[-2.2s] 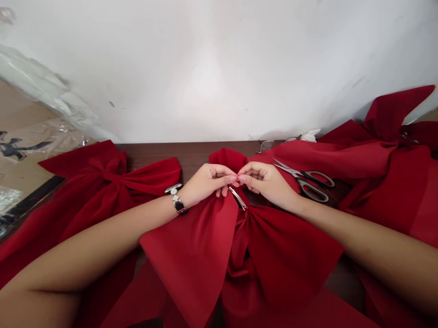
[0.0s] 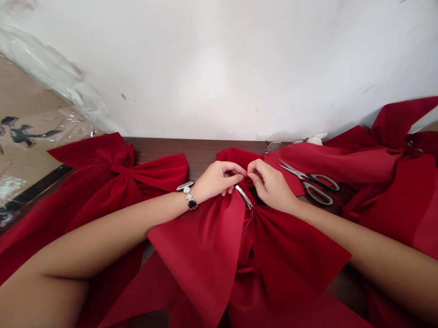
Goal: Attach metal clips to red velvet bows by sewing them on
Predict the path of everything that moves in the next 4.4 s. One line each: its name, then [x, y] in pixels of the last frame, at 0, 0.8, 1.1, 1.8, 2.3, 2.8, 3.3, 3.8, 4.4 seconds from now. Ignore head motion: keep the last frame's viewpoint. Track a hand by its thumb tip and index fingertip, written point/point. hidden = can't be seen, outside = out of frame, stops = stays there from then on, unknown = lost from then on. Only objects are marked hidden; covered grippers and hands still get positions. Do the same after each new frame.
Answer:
left hand: [244, 177]/[247, 179] [247, 179]/[247, 182] [246, 177]/[245, 182] [243, 177]/[244, 182] [240, 177]/[242, 181] [241, 181]/[239, 185] [240, 191]/[238, 195] [233, 188]/[232, 191] [247, 184]/[250, 191]
right hand: [252, 174]/[251, 178] [250, 173]/[251, 178] [250, 174]/[250, 178] [248, 174]/[251, 177] [251, 174]/[253, 177] [252, 171]/[257, 174] [252, 180]/[257, 182] [254, 188]/[259, 191] [248, 182]/[250, 182]

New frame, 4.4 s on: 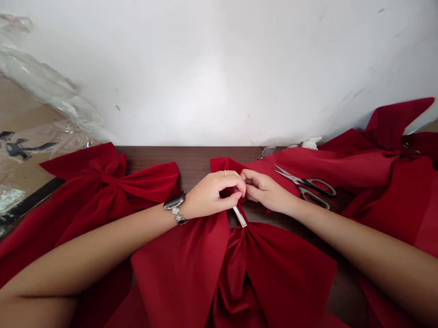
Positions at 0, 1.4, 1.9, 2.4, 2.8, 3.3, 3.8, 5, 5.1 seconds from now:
left hand: [240, 193]/[244, 199] [239, 182]/[238, 184] [242, 190]/[240, 196] [240, 186]/[239, 190] [240, 186]/[237, 189] [239, 187]/[232, 186] [238, 193]/[231, 190] [235, 189]/[227, 182] [234, 189]/[226, 183]
right hand: [242, 190]/[244, 190] [243, 185]/[244, 181] [240, 180]/[244, 178] [236, 193]/[237, 192] [237, 190]/[239, 193] [242, 190]/[243, 195] [243, 198]/[245, 205] [237, 193]/[238, 196] [237, 193]/[238, 197]

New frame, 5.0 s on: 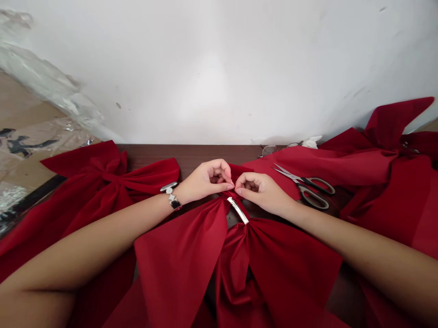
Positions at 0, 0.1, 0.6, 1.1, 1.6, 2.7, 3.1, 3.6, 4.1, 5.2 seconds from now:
red velvet bow with metal clip: [240, 241] [239, 240] [241, 241] [242, 242] [242, 242] [242, 244] [242, 245] [239, 239] [241, 237] [231, 236]
black-handled scissors: [307, 185] [307, 185] [307, 185] [307, 185] [307, 185] [307, 185] [307, 185] [307, 185] [307, 185] [291, 181]
left hand: [235, 187]/[227, 180] [234, 187]/[225, 181] [232, 188]/[230, 187] [233, 189]/[230, 188] [236, 189]/[228, 182] [241, 179]/[234, 174] [243, 183]/[237, 169] [238, 179]/[229, 166] [242, 185]/[240, 182] [235, 175]/[229, 179]
right hand: [237, 191]/[237, 193] [237, 191]/[238, 194] [238, 184]/[238, 188] [235, 193]/[233, 193] [237, 187]/[241, 191] [243, 181]/[243, 185] [237, 176]/[242, 180] [231, 191]/[234, 190] [238, 182]/[242, 185] [303, 195]/[312, 186]

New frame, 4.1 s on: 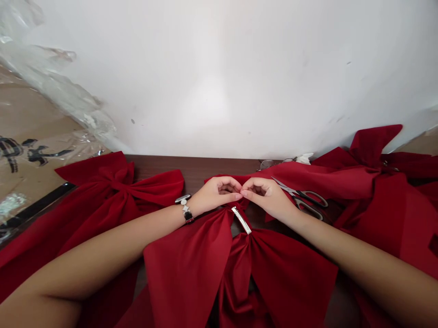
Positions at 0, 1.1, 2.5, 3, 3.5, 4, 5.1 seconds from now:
red velvet bow with metal clip: [242, 248] [233, 247] [235, 244] [235, 244] [234, 242] [233, 244] [209, 240]
black-handled scissors: [302, 198] [288, 193] [259, 202] [256, 204] [252, 203] [263, 190] [257, 186]
left hand: [244, 196]/[241, 193] [238, 187]/[232, 190] [238, 184]/[232, 189] [236, 181]/[232, 187] [232, 175]/[228, 181] [230, 173]/[227, 177] [196, 158]/[199, 150]
right hand: [241, 193]/[243, 196] [300, 207]/[308, 199] [262, 218]/[279, 209] [257, 217]/[274, 212] [256, 210]/[275, 211] [259, 203]/[276, 201] [234, 229]/[237, 226]

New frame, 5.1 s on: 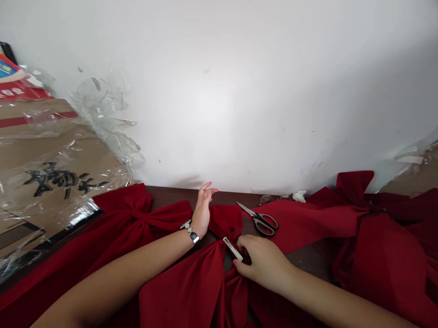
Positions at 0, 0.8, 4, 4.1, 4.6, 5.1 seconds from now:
red velvet bow with metal clip: [216, 273] [257, 239] [237, 260] stops
sewing needle with red thread: hidden hidden [172, 183] [193, 180] [281, 179] [313, 169]
left hand: [208, 192]/[210, 184] [192, 202]/[191, 165] [68, 123]/[94, 116] [140, 143]/[167, 147] [236, 214]/[231, 235] [227, 196]/[227, 212]
right hand: [239, 262]/[242, 259] [277, 244]/[275, 230] [171, 176]/[174, 180] [196, 173]/[198, 179] [286, 170]/[290, 175] [310, 168]/[315, 171]

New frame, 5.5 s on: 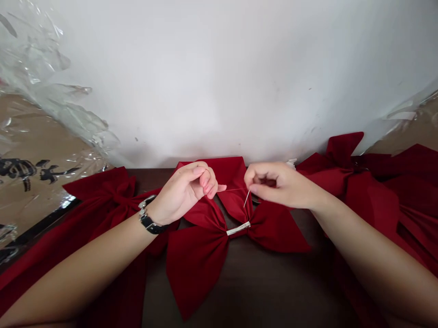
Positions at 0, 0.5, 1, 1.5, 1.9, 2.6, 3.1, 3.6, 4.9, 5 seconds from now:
sewing needle with red thread: [247, 197] [229, 216] [235, 223] [236, 215] [234, 207] [228, 193] [236, 186] [230, 197] [229, 194] [229, 194]
left hand: [208, 169]/[199, 190] [221, 182]/[216, 199] [237, 246]/[225, 226] [235, 239]/[223, 224] [234, 219]/[220, 203] [222, 186]/[209, 186] [225, 195]/[232, 184] [225, 216]/[230, 228] [229, 187]/[216, 186] [229, 188]/[217, 186]
right hand: [250, 189]/[254, 192] [237, 218]/[243, 225] [239, 213]/[238, 222] [241, 219]/[250, 223] [241, 207]/[239, 210] [242, 194]/[240, 192] [237, 187]/[239, 194] [225, 192]/[236, 200] [235, 194]/[236, 204] [234, 197]/[234, 206]

